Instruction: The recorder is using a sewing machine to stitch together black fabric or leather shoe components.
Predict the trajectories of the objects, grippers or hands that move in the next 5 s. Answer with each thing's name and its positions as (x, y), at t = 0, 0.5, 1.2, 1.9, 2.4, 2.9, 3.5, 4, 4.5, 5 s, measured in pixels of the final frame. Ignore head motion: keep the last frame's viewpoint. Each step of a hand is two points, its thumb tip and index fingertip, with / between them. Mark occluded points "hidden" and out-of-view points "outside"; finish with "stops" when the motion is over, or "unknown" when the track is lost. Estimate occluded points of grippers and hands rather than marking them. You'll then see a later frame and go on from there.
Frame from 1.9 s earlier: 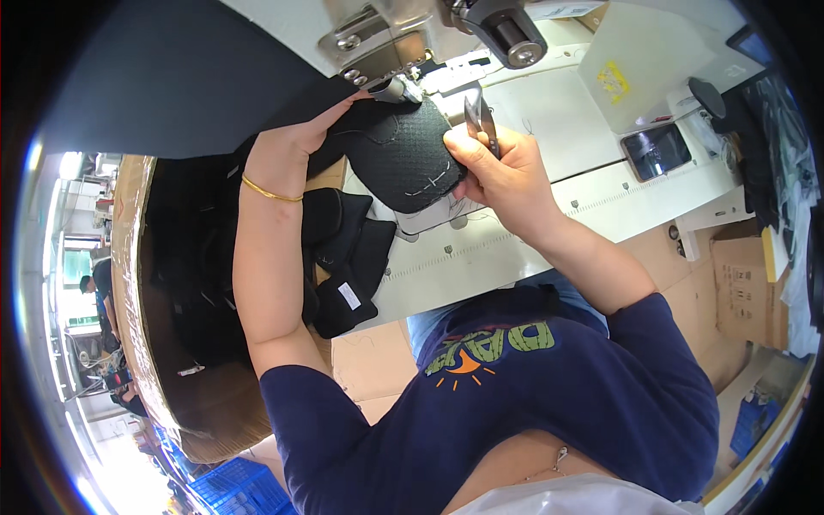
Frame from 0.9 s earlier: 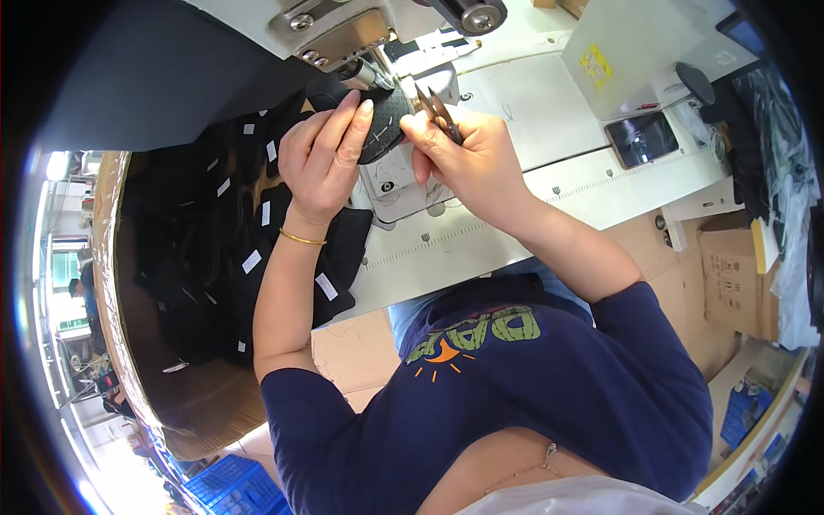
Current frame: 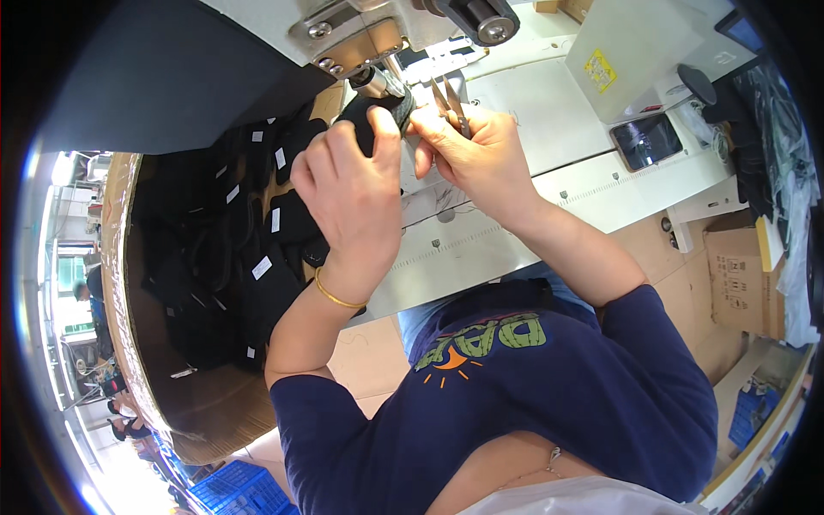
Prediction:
metal thread snips: (453, 108) (463, 104) (478, 124) (426, 187) (486, 194) (451, 175) (517, 70) (445, 203) (463, 123) (458, 168)
black padded shoe tongue: (373, 118) (378, 125) (376, 116) (414, 227) (417, 202) (420, 216) hidden hidden hidden hidden
black padded shoe tongue: hidden hidden hidden hidden hidden hidden (299, 190) (398, 204) (391, 147) (383, 138)
left hand: (374, 151)/(377, 113) (403, 157)/(407, 135) (419, 159)/(424, 140) (394, 190)/(406, 186) (382, 182)/(393, 171) (386, 191)/(400, 173) (311, 215)/(297, 201) (389, 204)/(393, 173) (364, 100)/(373, 79) (362, 120)/(332, 86)
right hand: (417, 115)/(422, 154) (427, 109)/(435, 151) (458, 107)/(433, 129) (433, 191)/(437, 174) (468, 167)/(450, 189) (451, 176)/(445, 186) (500, 75)/(512, 98) (438, 206)/(428, 180) (427, 131)/(438, 149) (421, 167)/(434, 189)

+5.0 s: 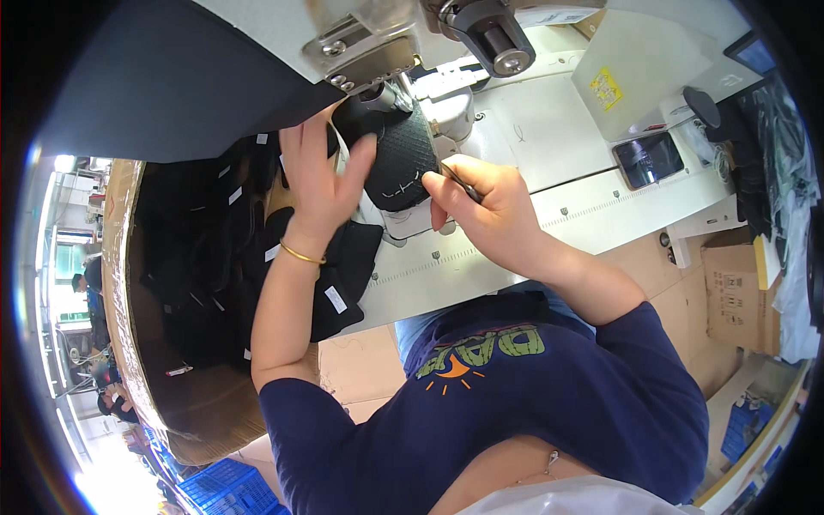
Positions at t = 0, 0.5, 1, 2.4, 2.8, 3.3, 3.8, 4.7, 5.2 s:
metal thread snips: (462, 184) (450, 148) (452, 132) (472, 118) (483, 138) (437, 199) (487, 204) (559, 109) (532, 47)
black padded shoe tongue: (390, 151) (382, 140) (356, 127) (381, 119) (393, 131) (410, 235) (434, 198) (539, 140) hidden
black padded shoe tongue: (326, 221) (326, 221) (326, 221) (326, 221) (326, 221) (326, 221) (326, 221) (326, 221) (320, 178)
left hand: (369, 131)/(341, 95) (371, 153)/(391, 130) (376, 159)/(393, 127) (421, 148)/(418, 127) (389, 150)/(395, 118) (391, 207)/(399, 195) (399, 192)/(406, 173) (359, 245)/(322, 226) (336, 189)/(308, 175)
right hand: (426, 182)/(438, 203) (419, 154)/(430, 189) (421, 135)/(415, 165) (438, 122)/(436, 156) (462, 133)/(432, 150) (439, 205)/(450, 189) (455, 220)/(460, 195) (543, 117)/(536, 128) (510, 51)/(502, 65)

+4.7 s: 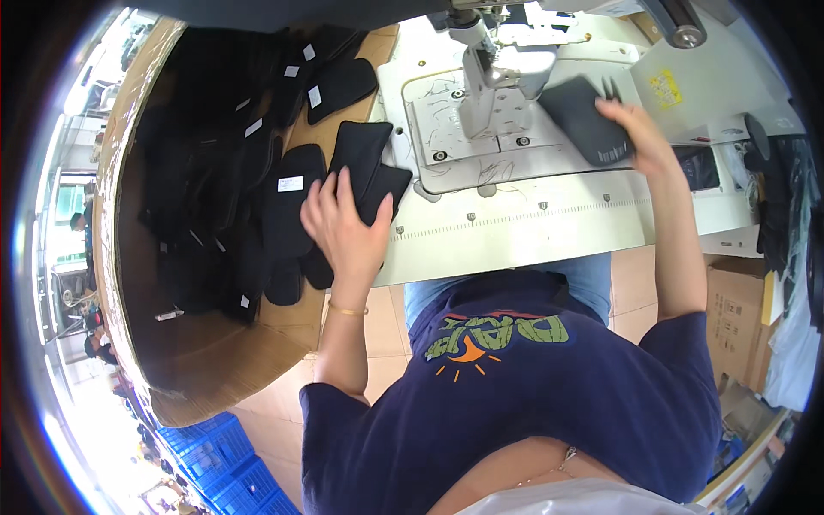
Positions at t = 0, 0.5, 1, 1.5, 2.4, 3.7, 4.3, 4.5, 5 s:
metal thread snips: (613, 95) (595, 30) (516, 151) (541, 102) (530, 115) (528, 82) (550, 74) (547, 76) (543, 108)
black padded shoe tongue: (359, 154) (355, 116) (447, 151) (458, 104) (449, 78) (445, 76) (435, 54) (435, 52) (451, 74)
left hand: (383, 197)/(345, 170) (365, 134)/(336, 115) (433, 178)/(371, 145) (439, 46)/(451, 29) (428, 106)/(459, 81) (423, 125)/(437, 85) (480, 102)/(488, 83) (479, 100)/(480, 76) (455, 87)/(470, 58)
right hand: (596, 99)/(585, 109) (573, 28)/(562, 39) (480, 165)/(479, 164) (507, 99)/(517, 137) (499, 108)/(495, 151) (489, 80)/(475, 103) (511, 75)/(503, 114) (509, 73)/(503, 112) (523, 91)/(485, 112)

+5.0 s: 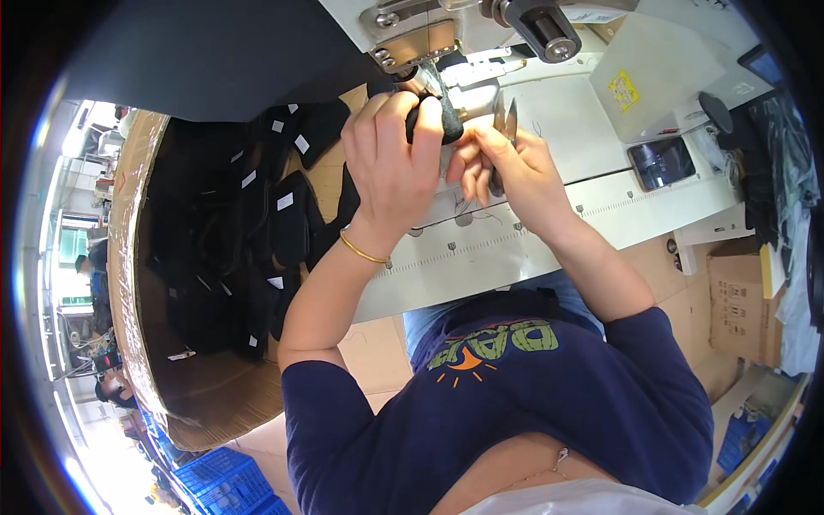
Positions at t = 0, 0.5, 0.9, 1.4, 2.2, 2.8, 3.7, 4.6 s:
metal thread snips: (502, 135) (451, 190) (508, 202) (464, 184) (531, 137) (504, 178) (495, 131) (482, 121)
black padded shoe tongue: (418, 116) (431, 228) (449, 185) (440, 220) (532, 97) stops
black padded shoe tongue: (363, 174) (363, 174) (363, 174) (363, 174) (353, 158) (425, 163) (424, 146) (422, 117)
left hand: (424, 127)/(431, 100) (419, 197)/(431, 179) (412, 167)/(428, 156) (421, 195)/(436, 185) (365, 159)/(315, 129) (410, 124)/(417, 107) (403, 80)/(401, 74) (403, 129)/(420, 100)
right hand: (482, 123)/(452, 147) (454, 200)/(463, 181) (469, 225)/(475, 199) (466, 183)/(462, 192) (509, 134)/(515, 143) (465, 182)/(463, 181) (464, 137)/(474, 169) (453, 123)/(449, 159)

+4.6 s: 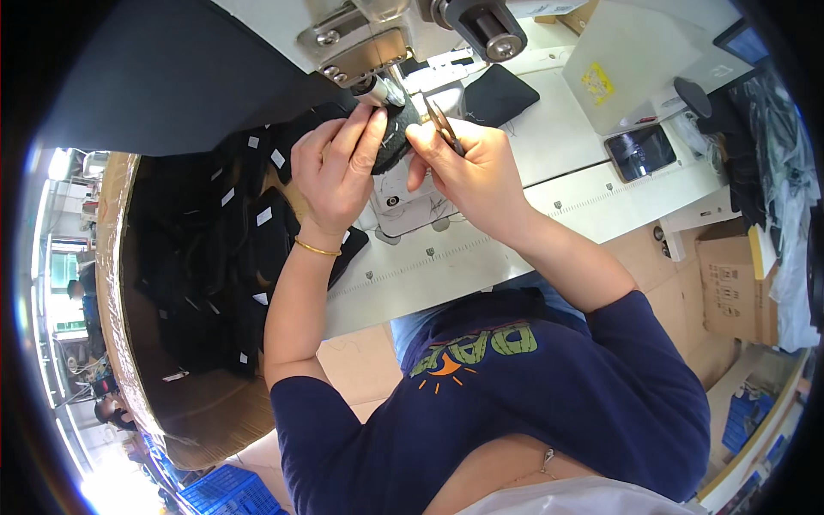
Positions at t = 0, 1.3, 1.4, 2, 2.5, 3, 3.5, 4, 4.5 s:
metal thread snips: (444, 127) (464, 110) (462, 109) (460, 112) (462, 120) (458, 179) (460, 239) (445, 183) (541, 68)
black padded shoe tongue: (384, 129) (379, 133) (378, 127) (375, 115) (381, 125) (388, 211) (409, 226) (424, 223) (518, 108)
black padded shoe tongue: (348, 247) (348, 247) (348, 247) (348, 247) (348, 247) (348, 247) (348, 247) (348, 247) (334, 237)
left hand: (368, 142)/(382, 112) (409, 173)/(414, 151) (405, 161)/(408, 141) (405, 144)/(405, 123) (386, 150)/(390, 124) (363, 183)/(364, 159) (396, 195)/(405, 175) (386, 205)/(405, 183) (351, 255)/(324, 217)
right hand: (414, 133)/(415, 169) (426, 118)/(436, 154) (428, 119)/(434, 158) (426, 119)/(428, 161) (431, 127)/(423, 163) (449, 178)/(443, 176) (451, 242)/(451, 210) (452, 182)/(441, 195) (528, 84)/(534, 91)

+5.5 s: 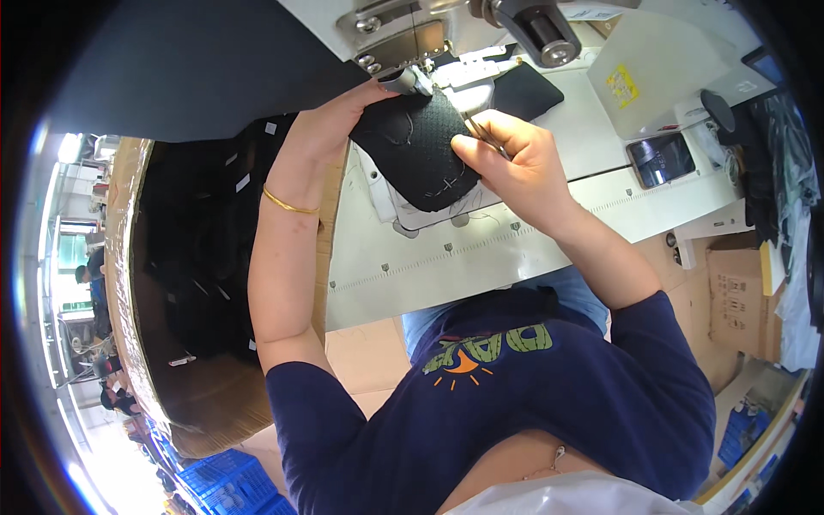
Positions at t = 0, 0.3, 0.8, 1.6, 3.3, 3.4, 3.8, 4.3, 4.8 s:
metal thread snips: (488, 138) (480, 163) (479, 154) (479, 117) (489, 133) (486, 150) (450, 194) (490, 188) (479, 187)
black padded shoe tongue: (415, 148) (412, 147) (406, 135) (370, 131) (410, 123) (401, 122) (426, 233) (442, 202) (449, 230)
left hand: (385, 88)/(401, 83) (369, 96)/(369, 86) (391, 153)/(411, 131) (406, 155)/(418, 125) (402, 133)/(407, 104) (399, 133)/(404, 105) (411, 200)/(422, 179) (406, 186)/(414, 170) (420, 199)/(423, 190)
right hand: (455, 148)/(458, 154) (444, 157)/(449, 171) (446, 149)/(453, 182) (445, 120)/(438, 140) (475, 122)/(447, 149) (477, 125)/(449, 155) (450, 203)/(460, 186) (476, 193)/(474, 193) (457, 213)/(453, 215)

